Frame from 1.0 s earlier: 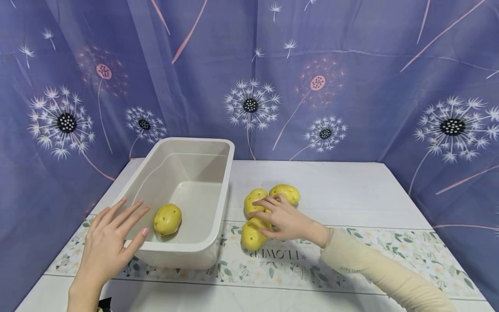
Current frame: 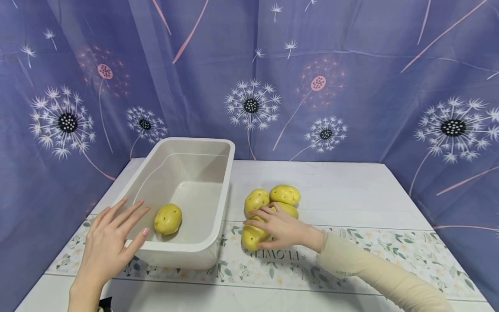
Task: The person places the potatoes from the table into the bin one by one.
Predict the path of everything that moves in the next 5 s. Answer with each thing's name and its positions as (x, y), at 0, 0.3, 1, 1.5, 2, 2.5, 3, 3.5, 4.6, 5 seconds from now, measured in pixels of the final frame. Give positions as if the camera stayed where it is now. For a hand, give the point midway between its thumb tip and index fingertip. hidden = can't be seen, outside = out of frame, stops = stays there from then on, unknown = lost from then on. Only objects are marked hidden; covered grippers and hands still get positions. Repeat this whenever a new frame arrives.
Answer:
yellow potato: (255, 234) (255, 234) (255, 235) (255, 234) (255, 234) (254, 234) (255, 232) (256, 229) (256, 219) (257, 218)
right hand: (252, 235) (252, 237) (252, 240) (253, 240) (253, 240) (253, 240) (254, 238) (253, 235) (254, 224) (255, 222)

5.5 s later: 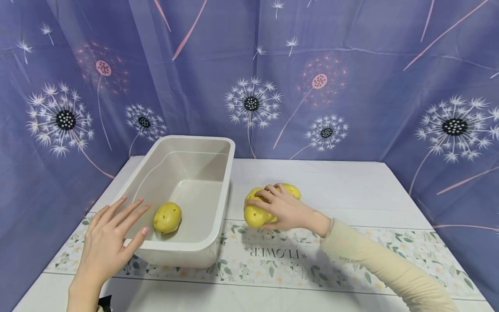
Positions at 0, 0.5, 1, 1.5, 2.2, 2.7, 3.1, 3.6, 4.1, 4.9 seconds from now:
yellow potato: (258, 212) (258, 207) (260, 202) (262, 197) (260, 190) (257, 185) (254, 183) (250, 178) (243, 171) (236, 165)
right hand: (256, 217) (255, 212) (259, 206) (260, 201) (259, 195) (256, 190) (253, 188) (248, 183) (240, 176) (233, 169)

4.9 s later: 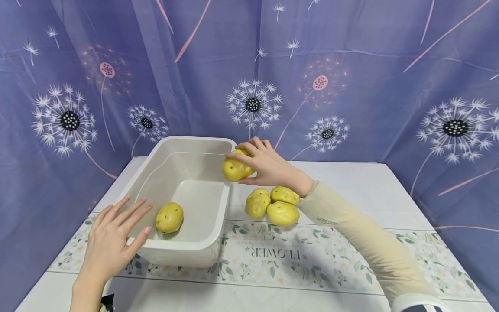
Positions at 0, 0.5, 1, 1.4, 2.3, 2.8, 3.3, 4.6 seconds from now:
yellow potato: (238, 166) (232, 163) (230, 161) (227, 159) (214, 161) (211, 161) stops
right hand: (235, 170) (229, 169) (227, 167) (224, 164) (211, 167) (208, 165) stops

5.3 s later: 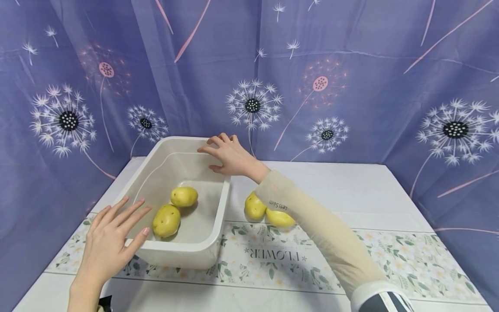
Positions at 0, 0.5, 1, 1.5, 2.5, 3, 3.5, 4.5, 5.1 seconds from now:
right hand: (206, 160) (210, 160) (212, 163) (218, 165) (233, 168) (240, 174) (248, 181) (265, 194) (271, 201)

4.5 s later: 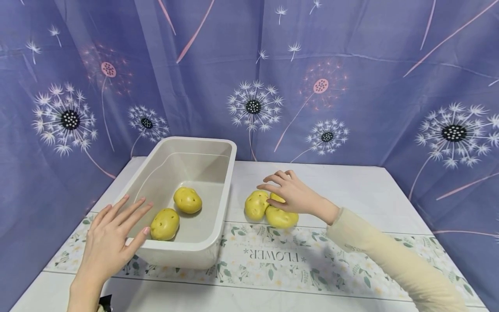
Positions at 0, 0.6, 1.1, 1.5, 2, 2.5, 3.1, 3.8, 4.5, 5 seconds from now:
right hand: (265, 195) (271, 202) (275, 208) (277, 211) (276, 215) (276, 217) stops

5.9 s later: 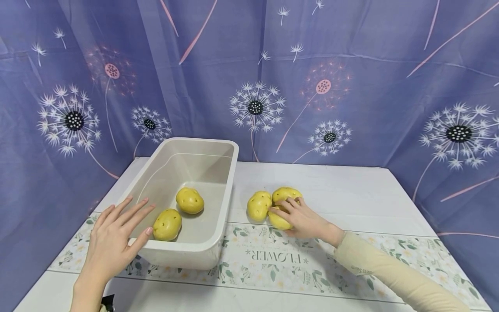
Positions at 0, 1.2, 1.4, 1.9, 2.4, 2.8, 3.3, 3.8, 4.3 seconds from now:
yellow potato: (284, 218) (285, 215) (285, 214) (285, 211) (283, 209) (278, 206) (274, 203) (272, 200) (269, 197)
right hand: (278, 220) (280, 219) (281, 218) (281, 215) (278, 211) (274, 209) (271, 206) (269, 203) (266, 200)

